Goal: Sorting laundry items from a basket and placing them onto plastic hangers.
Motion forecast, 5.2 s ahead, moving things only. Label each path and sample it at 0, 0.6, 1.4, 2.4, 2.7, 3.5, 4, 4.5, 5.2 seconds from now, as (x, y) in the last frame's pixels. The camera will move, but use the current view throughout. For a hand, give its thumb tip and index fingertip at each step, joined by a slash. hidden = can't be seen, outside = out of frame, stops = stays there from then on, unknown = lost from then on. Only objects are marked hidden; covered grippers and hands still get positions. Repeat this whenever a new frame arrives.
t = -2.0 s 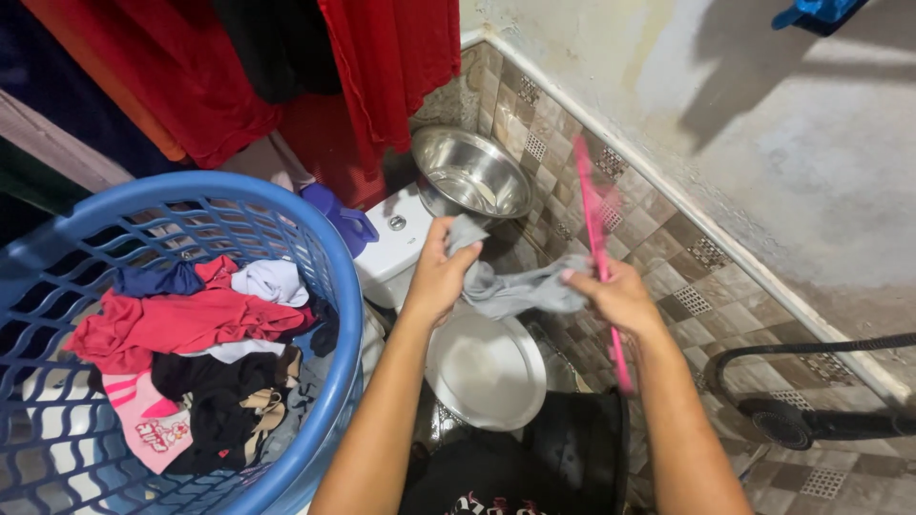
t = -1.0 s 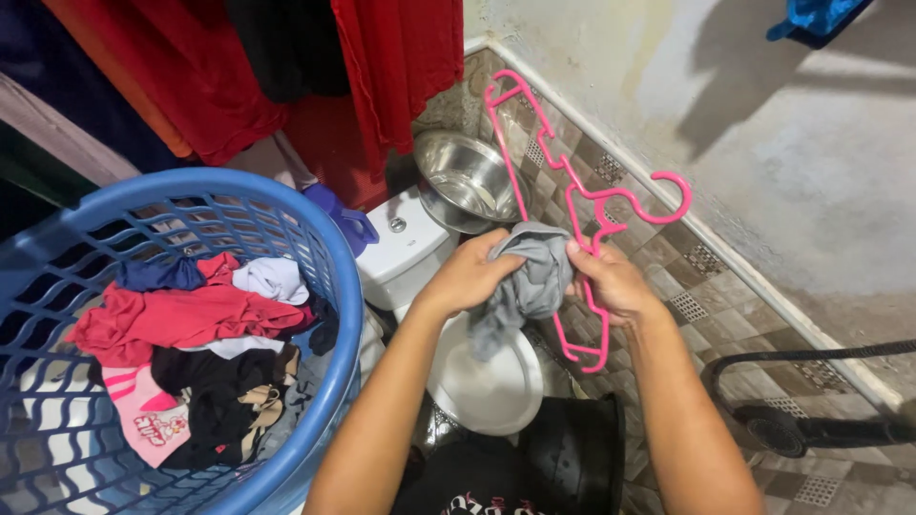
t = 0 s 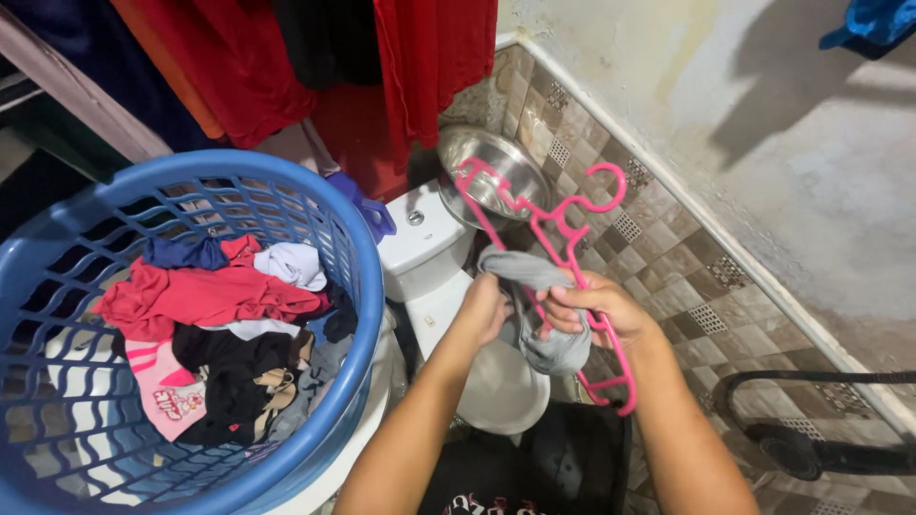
pink plastic hanger: (555, 265) (614, 258) (529, 274) (530, 267) (524, 270) (539, 260) (522, 266) (513, 269) (508, 251)
light grey underwear: (541, 308) (552, 299) (506, 300) (511, 305) (508, 312) (488, 296) (503, 310) (481, 301) (482, 289)
left hand: (499, 264)/(519, 261) (514, 287)/(508, 250) (475, 256)/(502, 253) (520, 305)/(495, 282) (497, 306)/(486, 294) (437, 287)/(429, 277) (485, 318)/(488, 298) (448, 270)/(442, 270) (444, 273)/(435, 264)
right hand: (560, 290)/(544, 295) (601, 270)/(591, 276) (536, 320)/(521, 289) (526, 319)/(512, 287) (526, 322)/(510, 288) (540, 311)/(528, 279) (515, 310)/(516, 290) (504, 301)/(508, 288) (514, 284)/(511, 285)

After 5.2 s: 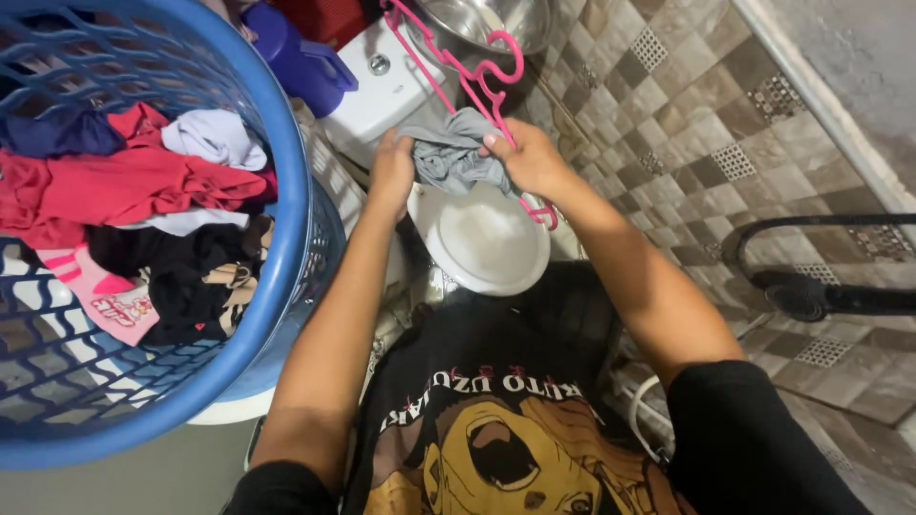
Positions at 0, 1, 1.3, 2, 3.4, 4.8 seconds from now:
pink plastic hanger: (478, 100) (476, 87) (479, 88) (476, 114) (470, 122) (459, 118)
light grey underwear: (452, 152) (447, 161) (469, 156) (456, 178) (498, 201) (496, 165)
left hand: (406, 136)/(397, 125) (385, 148)/(374, 143) (453, 201)/(448, 149) (382, 136)/(389, 140) (499, 238)/(474, 174) (427, 144)/(413, 145)
right hand: (487, 142)/(484, 144) (494, 131)/(487, 133) (497, 128)/(490, 134) (502, 142)/(506, 149) (507, 158)/(508, 167) (530, 125)/(529, 100)

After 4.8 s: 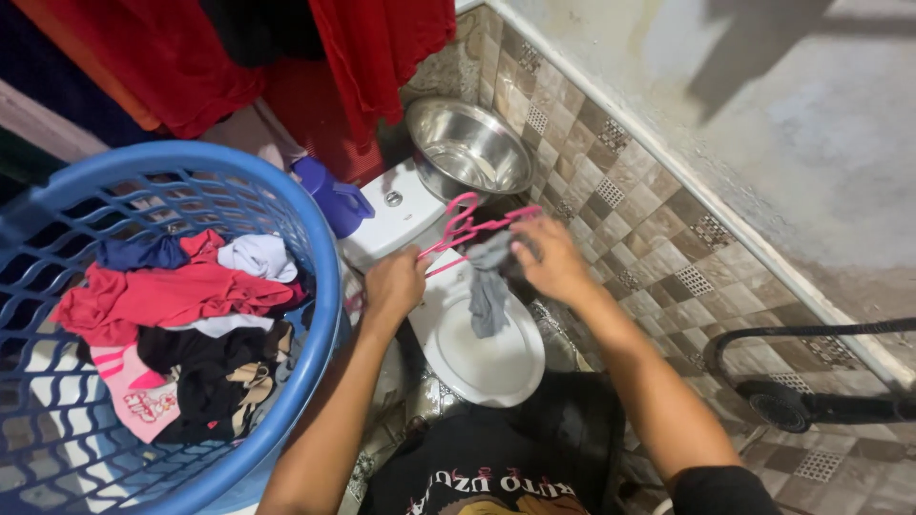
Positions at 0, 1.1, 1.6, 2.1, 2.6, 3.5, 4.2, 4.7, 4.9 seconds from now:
pink plastic hanger: (458, 240) (379, 211) (383, 203) (422, 200) (478, 245) (368, 224) (306, 204) (312, 203) (315, 202)
light grey underwear: (490, 279) (408, 229) (379, 226) (394, 220) (419, 227) (329, 222) (259, 174) hidden hidden
blue plastic laundry basket: (143, 336) (143, 336) (143, 336) (143, 336) (143, 336) (143, 336) (155, 324) (171, 317) (170, 316)
left hand: (431, 260)/(419, 261) (378, 261)/(376, 267) (400, 254)/(398, 255) (452, 276)/(427, 246) (434, 247)/(398, 220) (334, 390)/(348, 377) (296, 346)/(297, 342) (239, 397)/(251, 364) (241, 372)/(235, 357)
right hand: (517, 247)/(515, 228) (456, 237)/(447, 232) (416, 236)/(417, 221) (424, 219)/(420, 210) (483, 210)/(469, 223) (353, 216)/(348, 202) (281, 248)/(283, 192) (295, 240)/(291, 190) (297, 240)/(294, 189)

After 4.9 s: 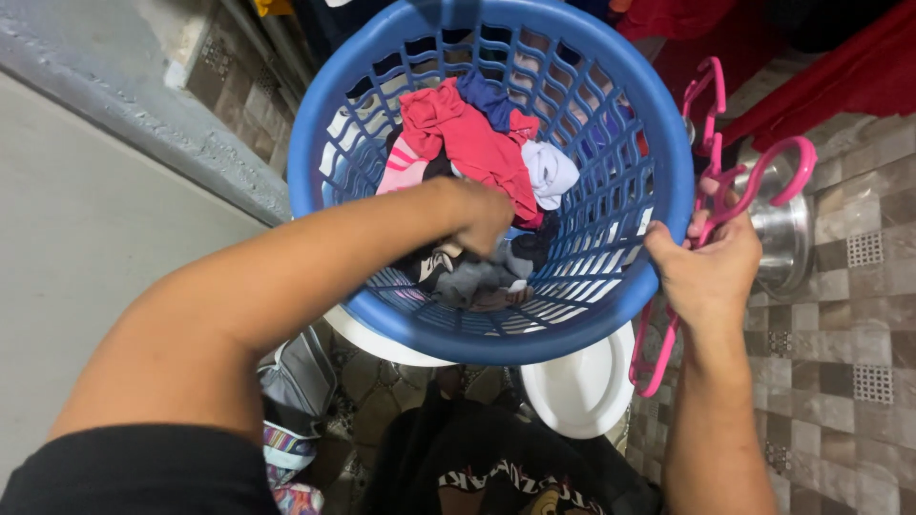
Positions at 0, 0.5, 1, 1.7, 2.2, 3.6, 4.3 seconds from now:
pink plastic hanger: (708, 212) (711, 214) (710, 208) (708, 204) (710, 203) (704, 211) (764, 296)
charcoal black underwear: hidden hidden hidden hidden hidden (429, 179) (702, 197)
blue plastic laundry basket: (491, 177) (488, 180) (492, 179) (490, 177) (490, 177) (491, 179) (469, 176)
coral red garment: (472, 143) (462, 133) (529, 261) (535, 266) stops
navy blue garment: (487, 97) (487, 97) (561, 223) hidden hidden hidden hidden
left hand: (476, 255)/(475, 237) (491, 226)/(521, 161) (542, 239)/(565, 205) (471, 145)/(477, 125) (496, 171)/(492, 169) (434, 168)/(442, 132) outside
right hand: (652, 223)/(700, 183) (654, 227)/(703, 186) (658, 219)/(705, 180) (658, 215)/(703, 177) (660, 212)/(702, 176) (654, 214)/(698, 177) (775, 261)/(781, 240)

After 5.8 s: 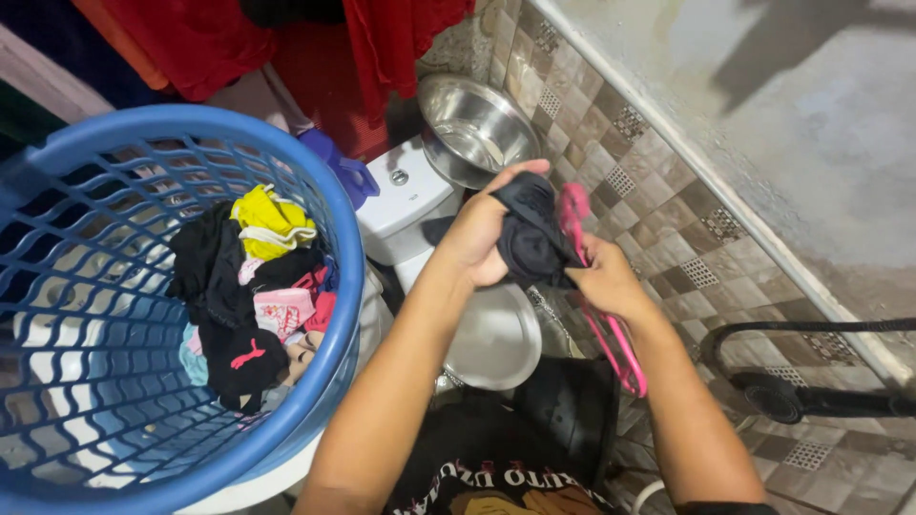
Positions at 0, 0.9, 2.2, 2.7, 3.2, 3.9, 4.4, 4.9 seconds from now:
pink plastic hanger: (590, 279) (578, 287) (558, 266) (567, 244) (563, 253) (574, 253) (557, 270) (558, 263)
light grey underwear: hidden hidden (490, 237) (489, 214) (498, 228) (517, 220) (492, 240) (510, 237)
charcoal black underwear: (532, 232) (520, 263) (540, 300) (551, 291) (552, 297) (539, 290) (546, 295) (536, 294)
left hand: (524, 188)/(540, 172) (489, 227)/(511, 210) (522, 276)/(538, 275) (533, 269)/(539, 267) (530, 282)/(534, 274) (502, 296)/(501, 277) (540, 288)/(552, 275) (513, 293)/(521, 286)
right hand: (559, 269)/(554, 235) (555, 279)/(548, 263) (545, 302)/(552, 253) (561, 302)/(551, 277) (573, 283)/(563, 272) (570, 280)/(560, 273) (554, 316)/(547, 296) (553, 310)/(553, 284)

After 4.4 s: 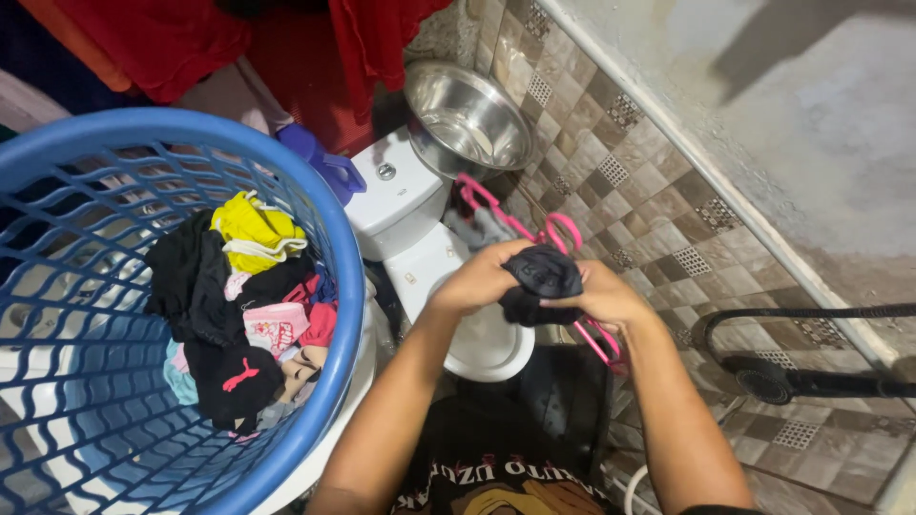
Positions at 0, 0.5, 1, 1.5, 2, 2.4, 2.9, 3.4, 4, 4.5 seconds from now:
pink plastic hanger: (551, 257) (552, 250) (552, 246) (545, 239) (520, 228) (522, 236) (528, 238) (537, 237) (557, 241) (526, 234)
light grey underwear: (484, 229) (503, 225) (513, 220) (506, 210) (493, 212) (491, 216) (488, 222) (482, 220) (490, 221) (466, 222)
charcoal black underwear: (541, 283) (531, 282) (522, 270) (509, 259) (491, 269) (507, 266) (501, 276) (508, 287) (537, 291) (519, 291)
left hand: (535, 278)/(547, 263) (507, 283)/(515, 275) (484, 276)/(484, 254) (480, 241)/(481, 233) (488, 278)/(485, 263) (490, 258)/(498, 237) (498, 283)/(499, 270) (492, 261)/(500, 254) (501, 254)/(507, 237) (495, 264)/(495, 243)
right hand: (549, 304)/(542, 284) (548, 298)/(547, 272) (552, 284)/(542, 263) (535, 277)/(530, 257) (514, 272)/(509, 247) (523, 281)/(510, 259) (524, 269)/(518, 258) (531, 280)/(519, 249) (572, 301)/(540, 242) (548, 282)/(546, 275)

